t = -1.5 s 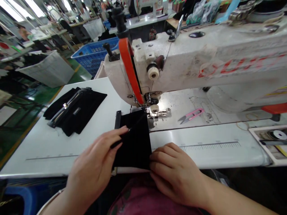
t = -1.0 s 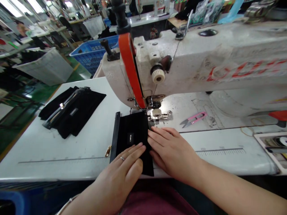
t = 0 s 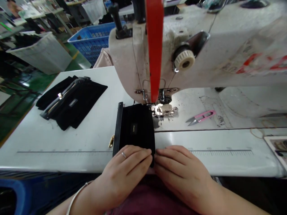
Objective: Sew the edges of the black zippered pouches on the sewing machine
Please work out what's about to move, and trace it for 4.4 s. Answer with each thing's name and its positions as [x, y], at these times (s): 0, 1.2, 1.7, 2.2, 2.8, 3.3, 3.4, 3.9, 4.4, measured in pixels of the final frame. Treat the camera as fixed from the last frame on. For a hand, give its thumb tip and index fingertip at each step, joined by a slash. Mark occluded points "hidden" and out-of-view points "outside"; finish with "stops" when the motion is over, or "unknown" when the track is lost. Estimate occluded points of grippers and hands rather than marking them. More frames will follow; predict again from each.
black zippered pouch: [135, 134] [135, 134] [134, 132] [133, 118] [129, 103] [126, 95] [125, 95] [125, 95] [125, 130]
left hand: [141, 166]/[154, 159] [147, 167]/[155, 165] [146, 171]/[154, 170] [143, 149]/[152, 147] [145, 123]/[151, 124] [144, 111]/[149, 113] [143, 111]/[149, 112] [143, 111]/[149, 112] [144, 128]/[152, 123]
right hand: [161, 173]/[154, 170] [163, 176]/[156, 172] [162, 172]/[153, 169] [159, 153]/[151, 148] [156, 132]/[151, 127] [155, 129]/[151, 123] [155, 128]/[151, 123] [154, 129]/[150, 124] [160, 130]/[151, 126]

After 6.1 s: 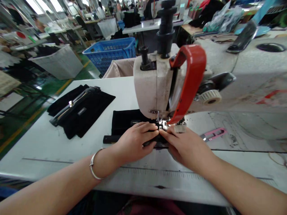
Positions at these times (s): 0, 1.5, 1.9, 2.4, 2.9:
black zippered pouch: [132, 127] [134, 120] [132, 117] [133, 115] [133, 114]
left hand: [155, 141]/[160, 133] [155, 135]/[159, 135] [156, 130]/[158, 131] [156, 127]/[158, 127] [155, 126]/[158, 126]
right hand: [170, 141]/[160, 133] [164, 137]/[161, 136] [165, 134]/[162, 132] [166, 131]/[163, 131] [165, 131]/[161, 128]

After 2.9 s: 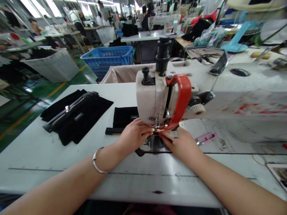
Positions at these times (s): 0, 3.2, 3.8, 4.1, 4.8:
black zippered pouch: [81, 117] outside hidden outside outside
left hand: [153, 131]/[156, 131] [126, 199]/[125, 174] [133, 211]/[132, 182] [132, 203]/[130, 181] [128, 193]/[130, 174]
right hand: [162, 136]/[158, 133] outside/[140, 210] [160, 207]/outside [160, 206]/outside [159, 199]/[172, 204]

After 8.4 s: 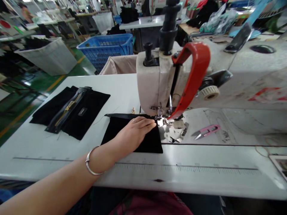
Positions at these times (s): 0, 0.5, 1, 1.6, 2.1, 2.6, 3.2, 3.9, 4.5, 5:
black zippered pouch: [133, 133] [133, 133] [133, 132] [134, 132] [134, 132] [133, 132] [133, 131] [132, 126] [133, 124] [133, 123]
left hand: [146, 131]/[158, 125] [146, 130]/[157, 125] [146, 131]/[158, 126] [146, 131]/[157, 127] [144, 130]/[157, 127] [145, 130]/[157, 127] [146, 140]/[158, 132] [148, 137]/[159, 128] [151, 139]/[158, 138] [151, 140]/[160, 140]

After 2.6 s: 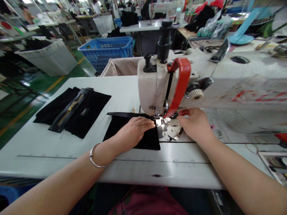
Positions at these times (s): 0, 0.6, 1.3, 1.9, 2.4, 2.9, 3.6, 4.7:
black zippered pouch: [133, 131] [133, 130] [132, 125] [133, 123] [133, 122] [130, 115] [127, 109] [144, 154]
left hand: [144, 129]/[155, 127] [145, 138]/[156, 131] [147, 136]/[157, 127] [150, 138]/[157, 136] [150, 139]/[158, 139] [152, 129]/[155, 130] [149, 120]/[152, 120] [148, 133]/[154, 126]
right hand: [175, 114]/[178, 116] [167, 137]/[163, 138] [161, 146]/[156, 147] [166, 142]/[161, 144] [165, 143]/[158, 140] [163, 137]/[156, 130] stops

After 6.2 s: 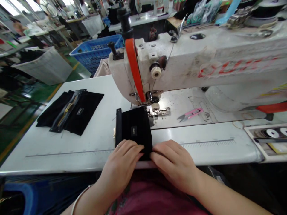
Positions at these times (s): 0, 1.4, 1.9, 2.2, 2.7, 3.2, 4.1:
black zippered pouch: [134, 133] [132, 134] [131, 122] [132, 115] [127, 104] [124, 98] [129, 132]
left hand: [139, 153]/[145, 149] [143, 170]/[151, 164] [141, 152]/[149, 150] [142, 140]/[149, 137] [143, 121]/[147, 121] [141, 112]/[145, 113] [140, 122]/[146, 118]
right hand: [155, 159]/[152, 158] [158, 167]/[151, 163] [156, 153]/[148, 149] [156, 144]/[147, 139] [151, 129]/[147, 123] [151, 127]/[147, 121] [158, 125]/[148, 123]

